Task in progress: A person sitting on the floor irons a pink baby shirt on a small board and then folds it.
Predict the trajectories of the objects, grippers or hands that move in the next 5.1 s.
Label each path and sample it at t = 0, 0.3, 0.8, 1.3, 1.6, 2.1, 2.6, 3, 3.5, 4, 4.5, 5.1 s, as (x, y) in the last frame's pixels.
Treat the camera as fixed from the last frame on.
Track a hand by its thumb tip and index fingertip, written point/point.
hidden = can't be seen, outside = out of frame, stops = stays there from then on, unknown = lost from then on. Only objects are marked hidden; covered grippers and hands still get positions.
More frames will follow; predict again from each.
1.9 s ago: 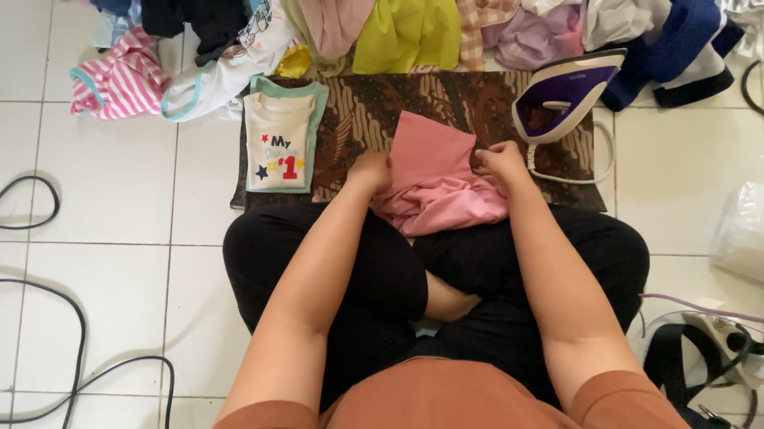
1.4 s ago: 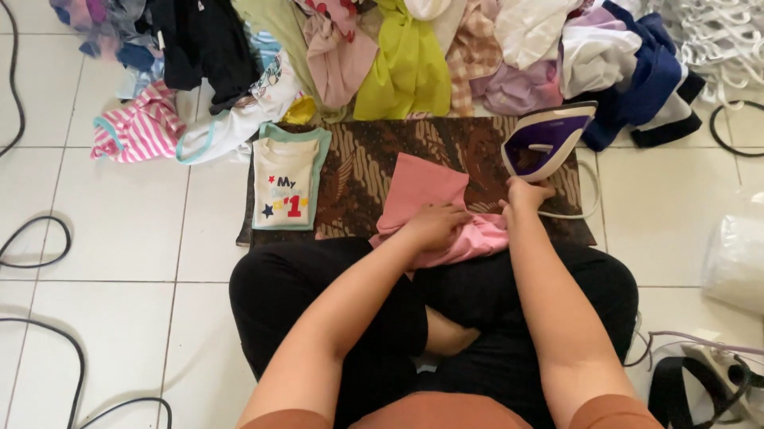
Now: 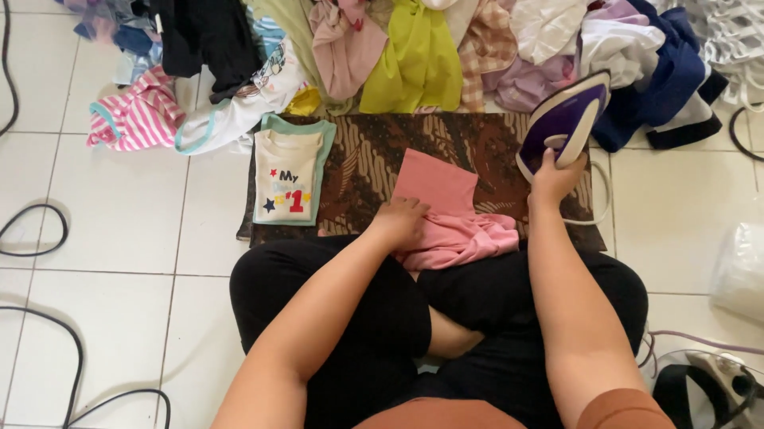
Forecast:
purple and white iron: (563, 124) (509, 142) (446, 195) (450, 183) (444, 186) (445, 182) (439, 189) (437, 192) (435, 185) (448, 171) (451, 163) (449, 164)
left hand: (419, 229)/(425, 207) (421, 231)/(414, 199) (422, 239)/(414, 215) (420, 256)/(411, 230) (413, 265)/(400, 235) (417, 268)/(404, 231) (416, 265)/(404, 231) (426, 256)/(415, 220) (425, 270)/(409, 230) (425, 270)/(409, 226) (421, 270)/(410, 230) (418, 240)/(408, 225)
right hand: (550, 145)/(580, 148) (511, 153)/(533, 147) (442, 191)/(456, 180) (437, 175)/(467, 175) (433, 181)/(462, 176) (433, 175)/(463, 174) (428, 188)/(454, 179) (423, 190)/(448, 182) (421, 179)/(448, 177) (430, 157)/(463, 161) (436, 147)/(468, 152) (437, 164)/(467, 151)

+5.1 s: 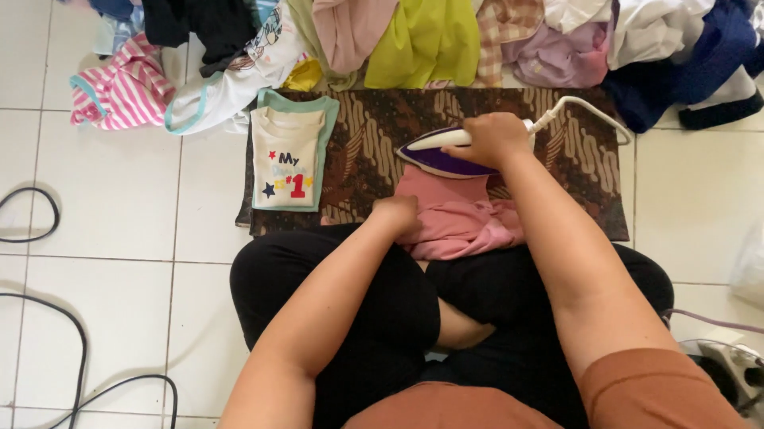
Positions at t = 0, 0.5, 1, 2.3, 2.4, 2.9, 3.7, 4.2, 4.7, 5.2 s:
purple and white iron: (456, 150) (485, 132) (601, 89) (589, 133) (589, 133) (589, 133) (589, 133) (589, 133) (588, 125) (514, 125)
left hand: (420, 229)/(410, 212) (422, 215)/(410, 196) (414, 211)/(404, 197) (403, 213)/(392, 205) (409, 213)/(402, 209) (403, 217)/(389, 216) (408, 211)/(397, 190) (417, 213)/(416, 190) (414, 213)/(411, 194) (415, 217)/(413, 200)
right hand: (444, 150)/(475, 136) (481, 110)/(515, 120) (612, 98)/(606, 117) (486, 190)/(494, 186) (492, 214)/(500, 210) (449, 176)/(446, 159) (474, 179)/(487, 179) (538, 123)/(543, 124) (558, 144)/(592, 147) (517, 126)/(539, 106)

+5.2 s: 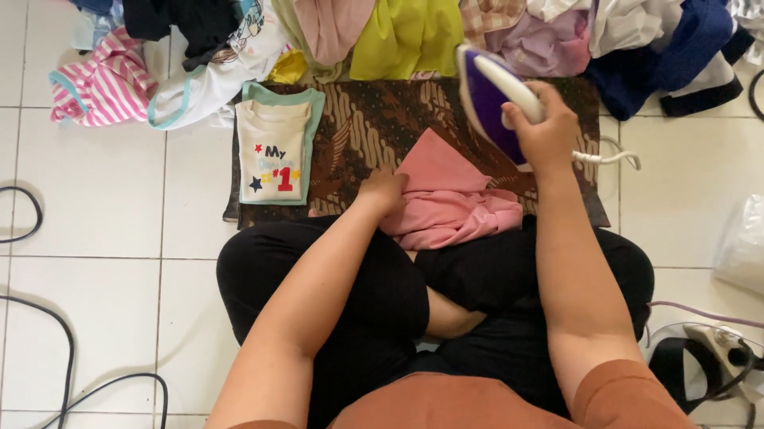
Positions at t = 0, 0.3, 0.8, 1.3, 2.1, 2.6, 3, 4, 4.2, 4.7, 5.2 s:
pink baby shirt: (444, 195) (443, 205) (444, 205) (437, 203) (435, 207) (436, 208) (434, 205) (444, 196) (439, 197) (436, 196) (412, 184)
purple and white iron: (501, 105) (445, 153) (444, 154) (444, 151) (442, 155) (442, 158) (444, 151) (527, 118) (554, 94) (563, 114) (573, 119)
left hand: (406, 201)/(403, 183) (401, 204)/(398, 194) (402, 204)/(398, 192) (397, 205)/(394, 190) (396, 205)/(388, 184) (399, 207)/(398, 197) (395, 203)/(389, 194) (396, 199)/(389, 190) (405, 187)/(404, 178) (411, 196)/(405, 186) (354, 154)/(316, 138)
right hand: (504, 105)/(525, 85) (443, 157)/(446, 141) (440, 155)/(444, 137) (436, 140)/(446, 127) (434, 147)/(447, 132) (444, 151)/(455, 134) (435, 143)/(448, 127) (539, 121)/(549, 111) (561, 110)/(569, 106) (555, 132)/(570, 132) (514, 138)/(516, 151)

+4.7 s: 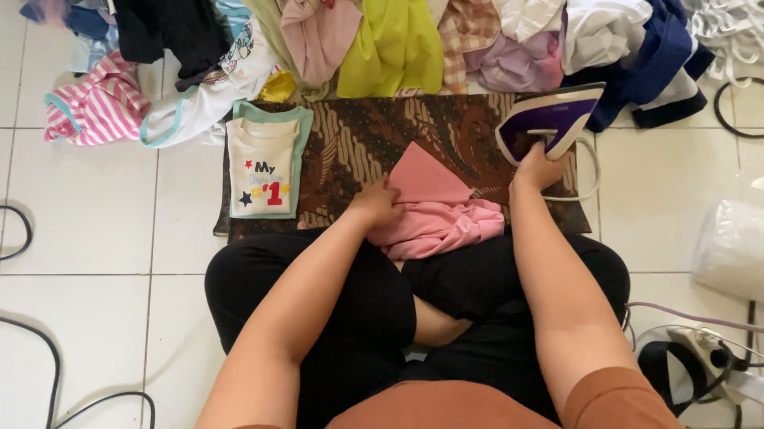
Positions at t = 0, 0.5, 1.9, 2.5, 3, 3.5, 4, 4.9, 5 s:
pink baby shirt: (430, 206) (406, 194) (399, 219) (405, 165) (406, 167) (401, 166) (403, 148) stops
left hand: (405, 207)/(399, 197) (349, 167)/(311, 151) (308, 221)/(319, 189) (343, 163)/(330, 130) (392, 198)/(394, 174) (414, 262)/(406, 240) (382, 164)/(366, 162) (353, 167)/(352, 157) (354, 169)/(352, 160)
right hand: (542, 142)/(557, 142) (503, 149)/(506, 161) (501, 221)/(494, 206) (479, 147)/(482, 131) (467, 174)/(475, 167) (465, 191)/(487, 191) (480, 162)/(487, 162) (555, 139)/(567, 158) (558, 136)/(572, 157)

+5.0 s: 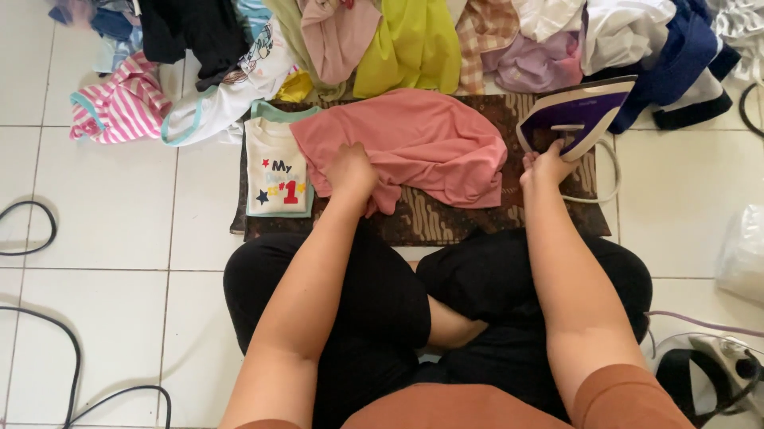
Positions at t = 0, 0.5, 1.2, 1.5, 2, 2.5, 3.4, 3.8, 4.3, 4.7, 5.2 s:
pink baby shirt: (408, 145) (408, 147) (399, 142) (399, 135) (405, 142) (404, 142) (408, 147) (435, 192) (442, 93) (435, 134) (430, 161)
purple and white iron: (572, 120) (590, 110) stops
left hand: (362, 167)/(360, 159) (392, 197)/(380, 166) (322, 145)/(330, 138) (298, 131)/(305, 127) (342, 180)/(339, 170) (389, 168)/(381, 152) (322, 131)/(317, 123) (304, 194)/(309, 183) (320, 97)/(307, 73) (347, 159)/(353, 145) (385, 175)/(359, 165)
right hand: (568, 135)/(583, 157) (545, 145)/(552, 159) (488, 165)/(486, 156) (524, 125)/(520, 119) (520, 128)/(528, 117) (428, 188)/(440, 161) (473, 210)/(477, 196) (547, 180)/(548, 174) (589, 90)/(586, 87) (504, 188)/(503, 181) (495, 174)/(497, 163)

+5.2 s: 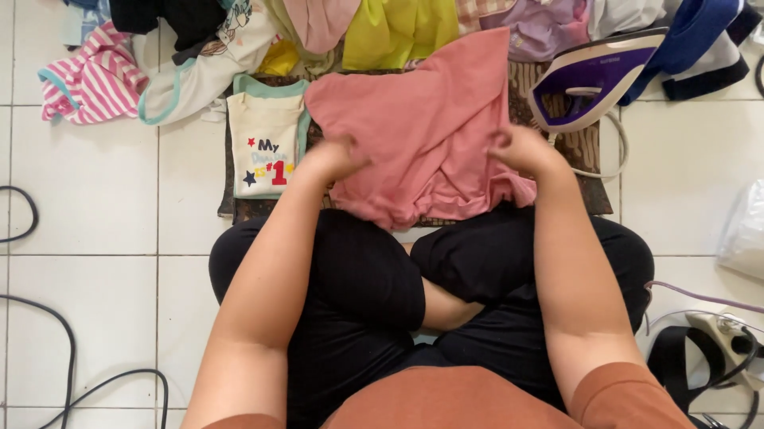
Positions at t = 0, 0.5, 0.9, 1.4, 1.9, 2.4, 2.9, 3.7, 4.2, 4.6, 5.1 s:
pink baby shirt: (420, 141) (414, 136) (417, 146) (412, 169) (422, 168) (421, 156) (402, 117) (397, 112) (398, 92) (403, 92) (402, 107)
left hand: (374, 156)/(347, 146) (362, 124)/(340, 105) (340, 122)/(326, 129) (354, 151)/(344, 117) (356, 153)/(344, 130) (303, 100)/(306, 93) (337, 122)/(310, 78) (332, 190)/(327, 181) (306, 108)/(293, 85) (364, 140)/(371, 132) (342, 133)/(338, 122)
right hand: (487, 154)/(490, 142) (484, 91)/(494, 77) (491, 101)/(497, 104) (478, 164)/(482, 159) (494, 147)/(495, 153) (511, 121)/(510, 119) (480, 113)/(478, 85) (487, 178)/(488, 153) (524, 125)/(524, 121) (506, 138)/(503, 124) (521, 143)/(512, 142)

